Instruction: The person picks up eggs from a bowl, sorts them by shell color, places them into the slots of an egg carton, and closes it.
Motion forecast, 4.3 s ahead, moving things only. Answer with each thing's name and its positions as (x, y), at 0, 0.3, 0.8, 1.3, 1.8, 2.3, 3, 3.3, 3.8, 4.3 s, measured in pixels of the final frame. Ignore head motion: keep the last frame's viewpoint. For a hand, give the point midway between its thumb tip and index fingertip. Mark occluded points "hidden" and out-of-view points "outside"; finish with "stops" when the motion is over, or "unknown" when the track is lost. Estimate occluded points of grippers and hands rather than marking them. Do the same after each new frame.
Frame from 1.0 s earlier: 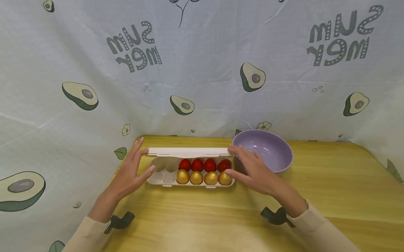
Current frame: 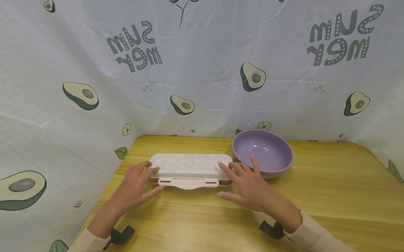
white plastic egg carton: (190, 170) (191, 171) (191, 171) (191, 172) (191, 172) (191, 171) (191, 171) (191, 169) (194, 164) (194, 157)
left hand: (167, 180) (169, 182) (170, 181) (175, 178) (179, 177) (179, 176) (177, 176) (178, 175) (180, 170) (182, 162)
right hand: (226, 180) (224, 183) (221, 182) (219, 182) (217, 179) (218, 177) (219, 177) (220, 175) (222, 171) (222, 165)

